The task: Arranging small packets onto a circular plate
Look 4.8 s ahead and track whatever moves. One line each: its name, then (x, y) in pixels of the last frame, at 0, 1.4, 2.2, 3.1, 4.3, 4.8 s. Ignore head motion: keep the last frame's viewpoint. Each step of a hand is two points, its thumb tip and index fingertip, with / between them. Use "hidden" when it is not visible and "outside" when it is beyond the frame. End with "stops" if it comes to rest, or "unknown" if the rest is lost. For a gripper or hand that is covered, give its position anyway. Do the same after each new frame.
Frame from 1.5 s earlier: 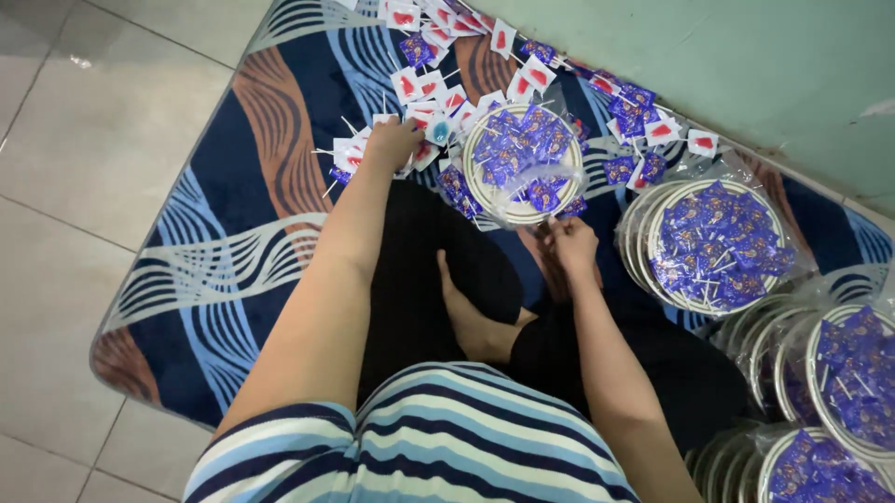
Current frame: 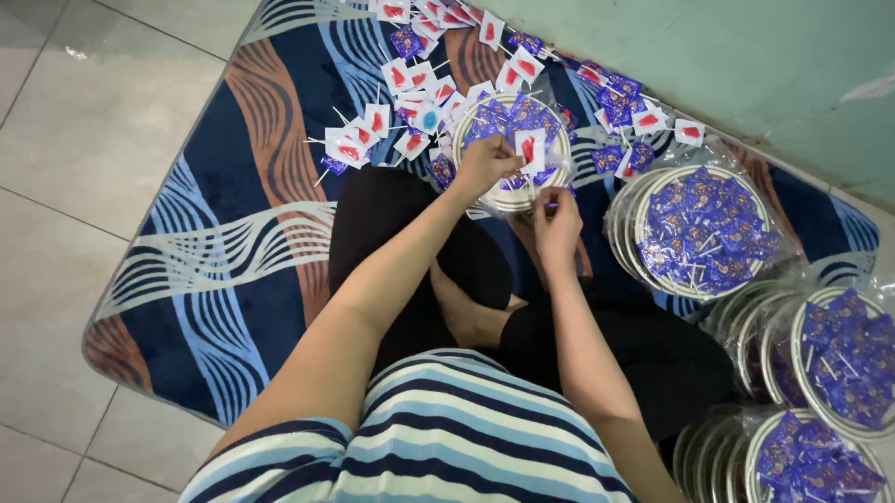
red lollipop in white and purple packet: (530, 149) (530, 168) hidden hidden hidden hidden
red lollipop in white and purple packet: (376, 120) (381, 116) (542, 231) (531, 170) hidden hidden
red lollipop in white and purple packet: hidden hidden hidden (376, 101) (515, 175) (534, 197)
left hand: (524, 162)/(514, 156) (384, 134)/(386, 108) (536, 243)/(555, 243) (379, 103)/(386, 92) (512, 178)/(517, 146) (407, 113)/(407, 105)
right hand: (541, 194)/(545, 193) (540, 171)/(541, 167) (568, 225)/(562, 200) (548, 188)/(544, 171) (537, 184)/(549, 156) (537, 224)/(533, 233)

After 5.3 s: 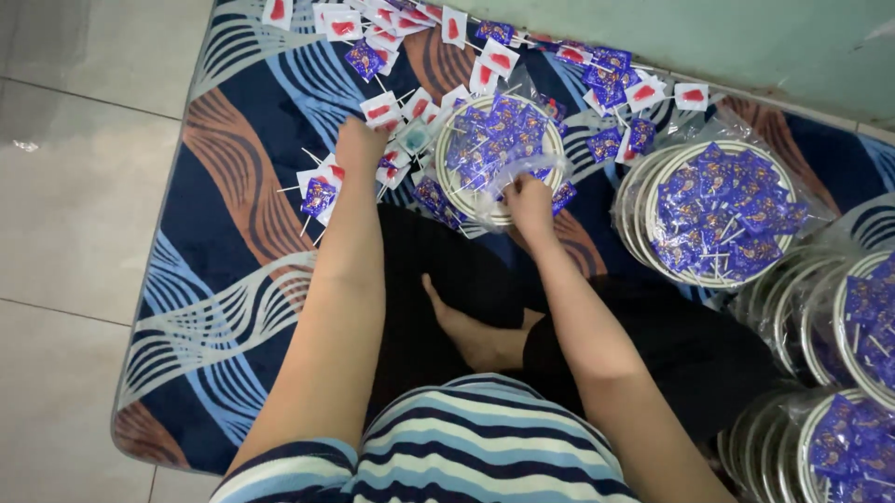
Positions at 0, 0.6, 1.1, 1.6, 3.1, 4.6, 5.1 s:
red lollipop in white and purple packet: (387, 130) (398, 125) (450, 162) (497, 190) (523, 188) hidden hidden
red lollipop in white and purple packet: hidden hidden hidden hidden (401, 161) (568, 194) (526, 184)
left hand: (383, 130)/(360, 130) (397, 133)/(391, 125) (442, 162)/(438, 143) (447, 172)/(455, 163) (406, 172)/(409, 149) (420, 143)/(420, 136) (403, 166)/(387, 153)
right hand: (509, 184)/(511, 187) (549, 210)/(550, 204) (539, 205)/(537, 201) (532, 210)/(529, 204) (522, 200)/(532, 202) (574, 233)/(570, 229) (511, 196)/(515, 197)

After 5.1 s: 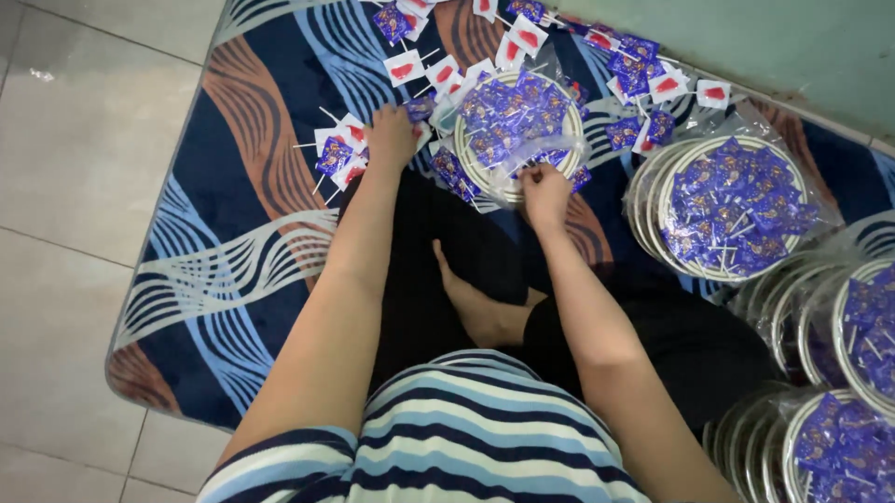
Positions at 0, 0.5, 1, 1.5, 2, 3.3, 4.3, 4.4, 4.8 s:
red lollipop in white and purple packet: (418, 134) (450, 112) (507, 133) (563, 167) (534, 143) hidden hidden hidden hidden
red lollipop in white and purple packet: (404, 68) (404, 68) (404, 68) (404, 68) (398, 57) (507, 162) (528, 155) hidden hidden
purple lollipop packet: (420, 108) (420, 108) (420, 108) (420, 108) (420, 108) (420, 108) (407, 92) (410, 77) (536, 170)
left hand: (417, 130)/(403, 115) (443, 112)/(447, 106) (493, 129)/(494, 131) (445, 88)/(441, 81) (388, 84)/(402, 47) (506, 160)/(496, 151) (394, 118)/(392, 118) (403, 112)/(399, 109) (507, 180)/(506, 171)
right hand: (523, 170)/(527, 172) (537, 188)/(543, 185) (513, 172)/(522, 158) (561, 201)/(559, 208) (527, 151)/(536, 161) (520, 195)/(528, 192) (532, 158)/(544, 170) (538, 165)/(550, 180) (519, 172)/(525, 167)

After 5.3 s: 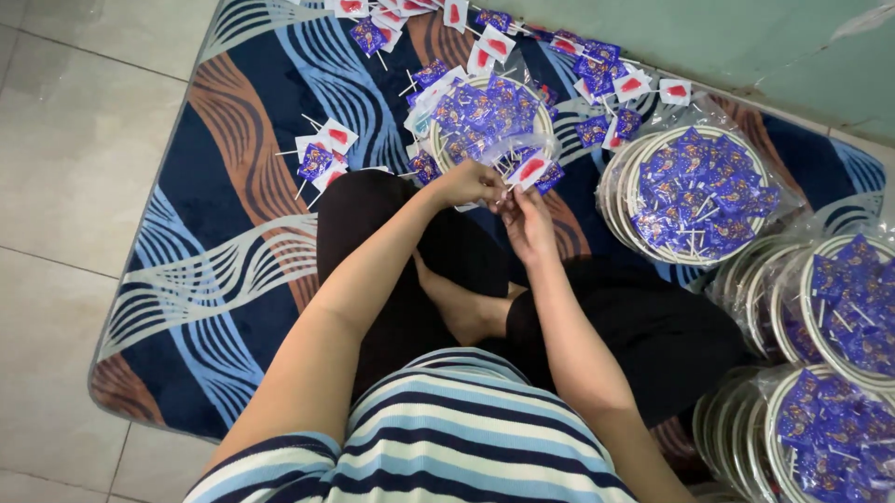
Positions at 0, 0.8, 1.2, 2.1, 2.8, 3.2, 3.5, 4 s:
purple lollipop packet: (529, 170) (524, 135) hidden hidden hidden hidden hidden hidden
purple lollipop packet: (431, 74) (437, 69) (425, 72) (474, 156) (525, 148) hidden hidden hidden
bunch of white and purple lollipop packets: (323, 155) (323, 155) (323, 155) (323, 155) (333, 144) (383, 111) (396, 109) (392, 108)
left hand: (503, 200)/(507, 198) (423, 89)/(433, 69) (415, 84)/(414, 66) (475, 156)/(470, 141) (332, 154)/(331, 127) (382, 116)/(381, 98) (378, 115)/(381, 113) (464, 137)/(462, 122)
right hand: (514, 184)/(516, 187) (516, 159)/(519, 159) (526, 141)/(528, 143) (486, 181)/(487, 178) (535, 168)/(536, 171) (521, 158)/(531, 160) (538, 175)/(545, 180) (480, 171)/(480, 168)

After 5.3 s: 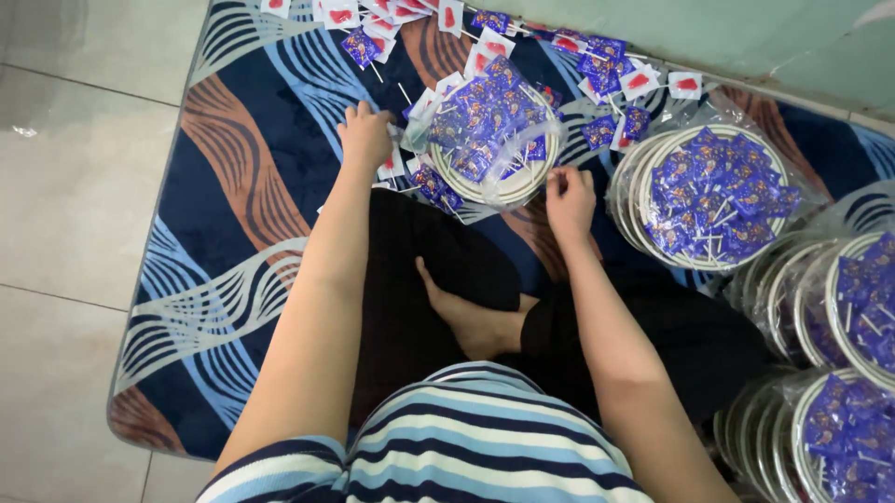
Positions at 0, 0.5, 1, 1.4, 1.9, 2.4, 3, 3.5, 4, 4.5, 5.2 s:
red lollipop in white and purple packet: (393, 134) (462, 158) (545, 179) (523, 155) (535, 166) (535, 166) hidden hidden hidden hidden hidden
red lollipop in white and purple packet: hidden hidden hidden hidden (388, 133) (508, 186) (530, 166) (521, 167) (521, 167) hidden hidden
red lollipop in white and purple packet: hidden hidden hidden hidden hidden (389, 174) (392, 161) (397, 164) (379, 146) (399, 149) (462, 180)
purple lollipop packet: (558, 182) (558, 182) (558, 182) (558, 182) (558, 182) (558, 182) (558, 182) (558, 182) (544, 206) (545, 182) (524, 170)
left hand: (383, 131)/(396, 122) (465, 147)/(453, 148) (411, 140)/(402, 126) (397, 155)/(402, 122) (394, 139)/(383, 123) (517, 189)/(503, 182) (395, 168)/(388, 144) (392, 159)/(386, 147) (375, 137)/(366, 130) (402, 143)/(392, 133) (460, 161)/(449, 156)
right hand: (552, 177)/(554, 173) (513, 186)/(510, 182) (545, 201)/(549, 195) (506, 183)/(502, 168) (528, 220)/(529, 202) (512, 210)/(521, 194) (538, 191)/(539, 177) (540, 194)/(539, 177) (539, 219)/(542, 201) (543, 183)/(546, 178) (479, 199)/(478, 192)

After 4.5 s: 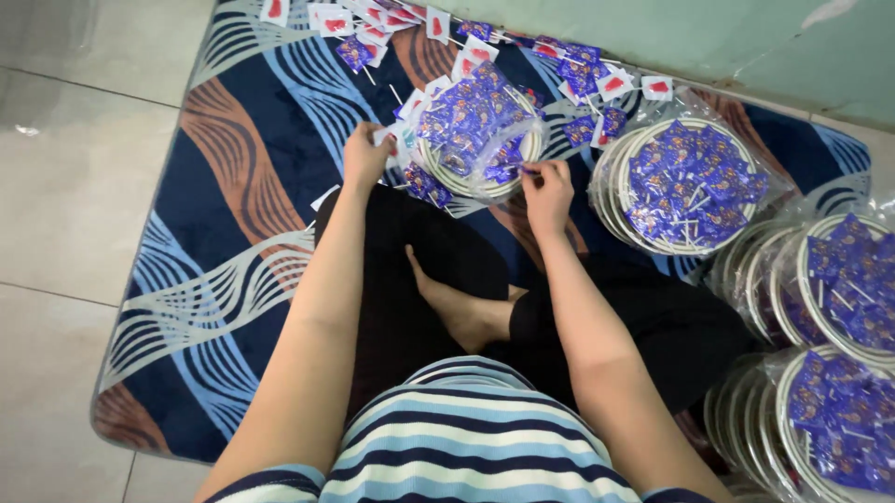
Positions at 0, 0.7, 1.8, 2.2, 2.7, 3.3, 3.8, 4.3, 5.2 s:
red lollipop in white and purple packet: (387, 140) (446, 165) (510, 144) hidden hidden hidden hidden hidden hidden
purple lollipop packet: (526, 170) (506, 160) hidden hidden hidden hidden hidden hidden hidden
red lollipop in white and purple packet: hidden hidden (413, 102) (414, 97) (391, 89) (493, 142) (507, 158) (508, 147) hidden
red lollipop in white and purple packet: hidden hidden hidden hidden hidden hidden (463, 63) (463, 63) (455, 82)
purple lollipop packet: (579, 130) (579, 130) (579, 130) (579, 130) (579, 130) (579, 130) (579, 130) (575, 122) (549, 158)
left hand: (391, 138)/(381, 129) (445, 153)/(435, 148) (399, 131)/(390, 117) (412, 102)/(409, 92) (385, 83)/(382, 82) (488, 139)/(481, 132) (419, 98)/(418, 94) (439, 64)/(436, 62) (442, 103)/(451, 101)
right hand: (525, 172)/(527, 167) (464, 188)/(464, 182) (514, 165)/(525, 162) (512, 178)/(519, 170) (507, 157)/(512, 148) (500, 186)/(503, 178) (512, 186)/(513, 181) (548, 132)/(565, 116) (543, 161)/(555, 137)

